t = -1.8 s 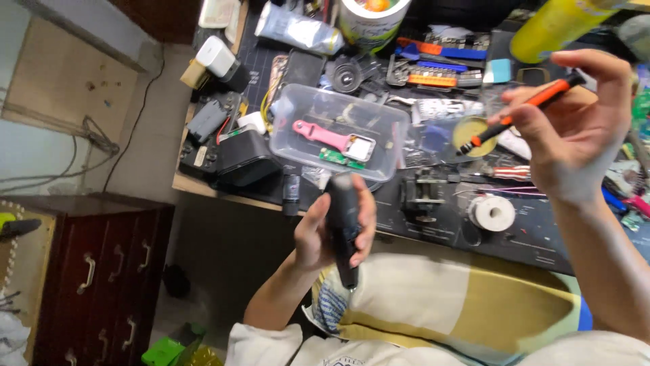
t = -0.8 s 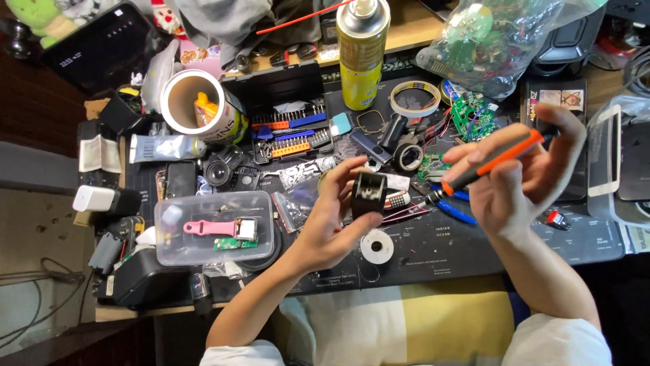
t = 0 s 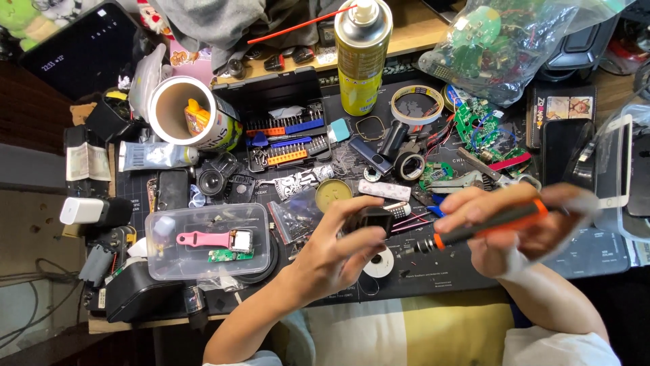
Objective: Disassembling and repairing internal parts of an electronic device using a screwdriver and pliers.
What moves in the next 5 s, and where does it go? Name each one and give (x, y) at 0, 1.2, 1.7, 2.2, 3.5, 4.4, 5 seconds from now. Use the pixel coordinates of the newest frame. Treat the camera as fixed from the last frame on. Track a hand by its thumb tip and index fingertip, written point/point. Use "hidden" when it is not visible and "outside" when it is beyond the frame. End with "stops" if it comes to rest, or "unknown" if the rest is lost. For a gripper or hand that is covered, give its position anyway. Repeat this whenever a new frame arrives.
black hair clipper body: (372, 224) (375, 230) (370, 226) (375, 233) (376, 257) (343, 208) (357, 215)
orange and black screwdriver: (493, 224) (474, 287) (469, 286) (497, 278) (529, 215) (453, 186) (453, 138)
left hand: (380, 244)/(376, 232) (386, 257)/(390, 256) (387, 255)/(384, 251) (386, 261)/(363, 246) (386, 275)/(375, 243) (318, 206)/(339, 159) (346, 217)/(351, 161)
right hand: (501, 239)/(540, 203) (530, 311)/(459, 275) (512, 313)/(457, 268) (500, 310)/(573, 299) (551, 224)/(615, 179) (448, 179)/(462, 133) (474, 131)/(503, 73)

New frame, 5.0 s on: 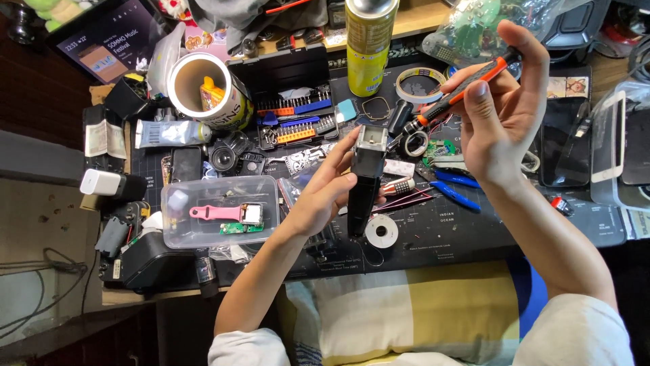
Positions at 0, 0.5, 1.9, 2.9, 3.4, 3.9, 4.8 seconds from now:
black hair clipper body: (366, 178) (379, 173) (374, 228) (378, 226) (380, 224) (381, 222) (381, 217)
orange and black screwdriver: (457, 94) (488, 93) (465, 226) (453, 230) (449, 227) (444, 224) (445, 231)
left hand: (356, 177)/(360, 128) (371, 199)/(381, 155) (371, 242)/(396, 220) (380, 241)/(405, 216) (381, 241)/(405, 213) (387, 239)/(404, 208) (390, 233)/(405, 203)
right hand: (477, 84)/(503, 30) (505, 90)/(539, 37) (490, 236)/(448, 215) (465, 243)/(431, 217) (451, 246)/(438, 212) (447, 246)/(472, 235) (459, 259)/(429, 219)

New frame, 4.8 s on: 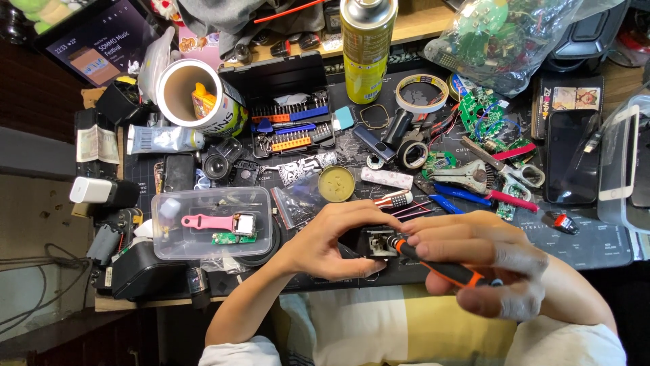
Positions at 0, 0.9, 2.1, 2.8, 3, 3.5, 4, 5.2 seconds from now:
black hair clipper body: (375, 243) (372, 236) (370, 230) (364, 233) (366, 237) (362, 236) (360, 236) (358, 228)
orange and black screwdriver: (442, 265) (432, 245) (441, 230) (417, 227) (419, 235) (414, 239) (417, 243) (430, 251)
left hand: (384, 261)/(402, 229) (384, 254)/(397, 217) (385, 250)/(392, 210) (391, 257)/(376, 220) (385, 247)/(379, 223) (379, 239)/(374, 222) (375, 237)/(373, 223) (368, 226)/(367, 213)
right hand: (456, 297)/(426, 251) (442, 277)/(458, 265) (452, 241)/(468, 235) (415, 243)/(426, 224) (410, 266)/(432, 232) (409, 256)/(428, 244) (432, 241)/(417, 244) (435, 262)/(423, 249)

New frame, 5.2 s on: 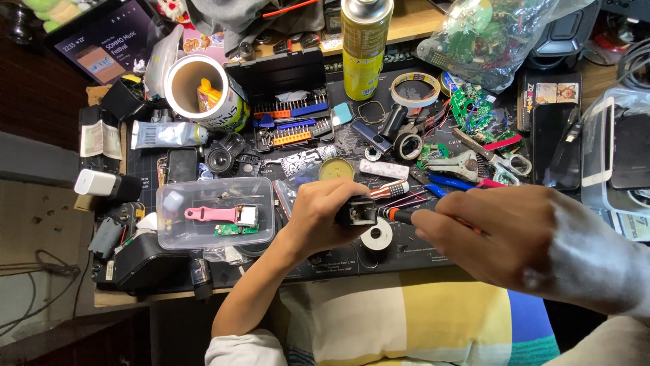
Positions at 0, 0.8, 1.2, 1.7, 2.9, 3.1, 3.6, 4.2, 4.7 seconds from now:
black hair clipper body: (356, 211) (360, 215) (357, 214) (356, 214) (356, 215) (353, 215) (343, 209) (301, 196) (253, 175)
orange and black screwdriver: (425, 219) (415, 215) (409, 212) (409, 215) (410, 218) (405, 216) (421, 205) (437, 189) (455, 168)
left hand: (366, 210)/(365, 197) (373, 212)/(370, 200) (366, 211)/(363, 198) (364, 209)/(362, 197) (361, 201)/(357, 195) (358, 199)/(354, 197) (346, 196)/(348, 188) (305, 185)/(303, 178) (316, 162)/(317, 172)
right hand: (430, 229)/(419, 217) (407, 225)/(408, 214) (405, 232)/(403, 211) (411, 225)/(409, 210) (402, 238)/(429, 223) (413, 229)/(403, 208) (430, 217)/(422, 198) (441, 212)/(438, 174) (452, 170)/(449, 165)

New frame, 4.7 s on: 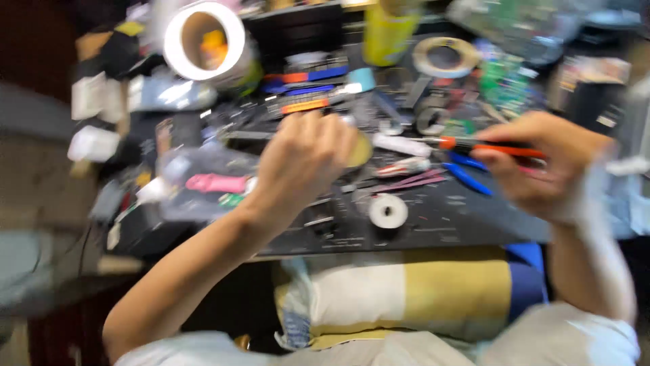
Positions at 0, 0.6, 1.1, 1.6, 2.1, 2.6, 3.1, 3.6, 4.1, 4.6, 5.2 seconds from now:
black hair clipper body: (266, 145) (358, 156) (358, 160) (339, 162) (218, 239) (217, 302) (187, 290) (186, 280) (184, 274) (250, 241) (291, 246)
orange and black screwdriver: (487, 148) (470, 151) (479, 153) (495, 164) (505, 170) (262, 195) (256, 191) (254, 201) (236, 183) (258, 160) (335, 219)
small narrow green circuit board: (230, 199) (230, 199) (230, 199) (230, 199) (230, 199) (230, 199) (230, 199) (230, 194) (211, 175) stops
left hand: (334, 134)/(335, 146) (358, 151)/(361, 141) (373, 151)/(361, 146) (348, 159)/(348, 148) (247, 261)/(206, 225) (223, 331)/(224, 297) (185, 317)/(202, 288) (182, 306)/(201, 281) (181, 294)/(203, 274) (266, 249)/(251, 220) (313, 254)/(289, 225)
right hand: (485, 151)/(480, 145) (469, 161)/(478, 144) (470, 166)/(488, 146) (482, 172)/(495, 159) (488, 173)/(483, 163) (263, 190)/(268, 182) (279, 170)/(248, 173) (272, 170)/(236, 177) (248, 156)/(226, 155) (253, 168)/(261, 154) (332, 231)/(330, 216)

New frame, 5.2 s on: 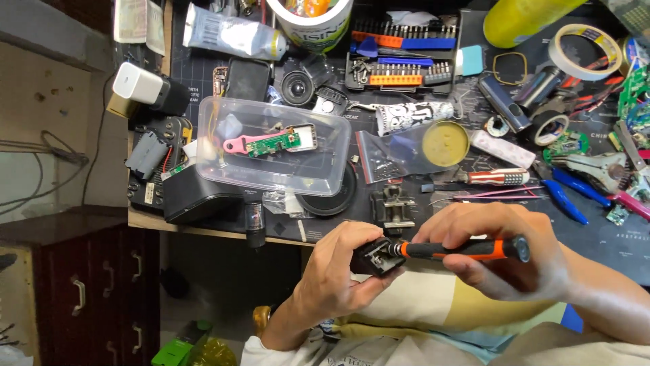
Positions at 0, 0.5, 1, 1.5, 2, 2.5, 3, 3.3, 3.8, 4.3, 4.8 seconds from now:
black hair clipper body: (376, 257) (415, 259) (514, 201) (531, 167) (523, 168) (520, 182) (520, 181) (519, 181) (514, 172) (530, 182) (520, 178)
orange and black screwdriver: (459, 249) (547, 276) (555, 216) (547, 188) (559, 191) (566, 215) (568, 214) (553, 213) (574, 198) (597, 182) outside
left hand: (399, 271)/(377, 233) (433, 281)/(421, 232) (498, 217)/(526, 167) (513, 185)/(560, 146) (501, 189)/(520, 145) (479, 194)/(517, 156) (483, 194)/(520, 157) (491, 195)/(518, 157) (492, 195)/(529, 135) (569, 212)/(602, 168) (529, 199)/(547, 159)
right hand: (454, 264)/(450, 242) (541, 290)/(532, 274) (505, 226)/(523, 175) (518, 185)/(536, 146) (523, 190)/(549, 145) (525, 208)/(556, 167) (530, 208)/(556, 171) (521, 203)/(548, 169) (536, 194)/(566, 151) (572, 188)/(540, 151) outside

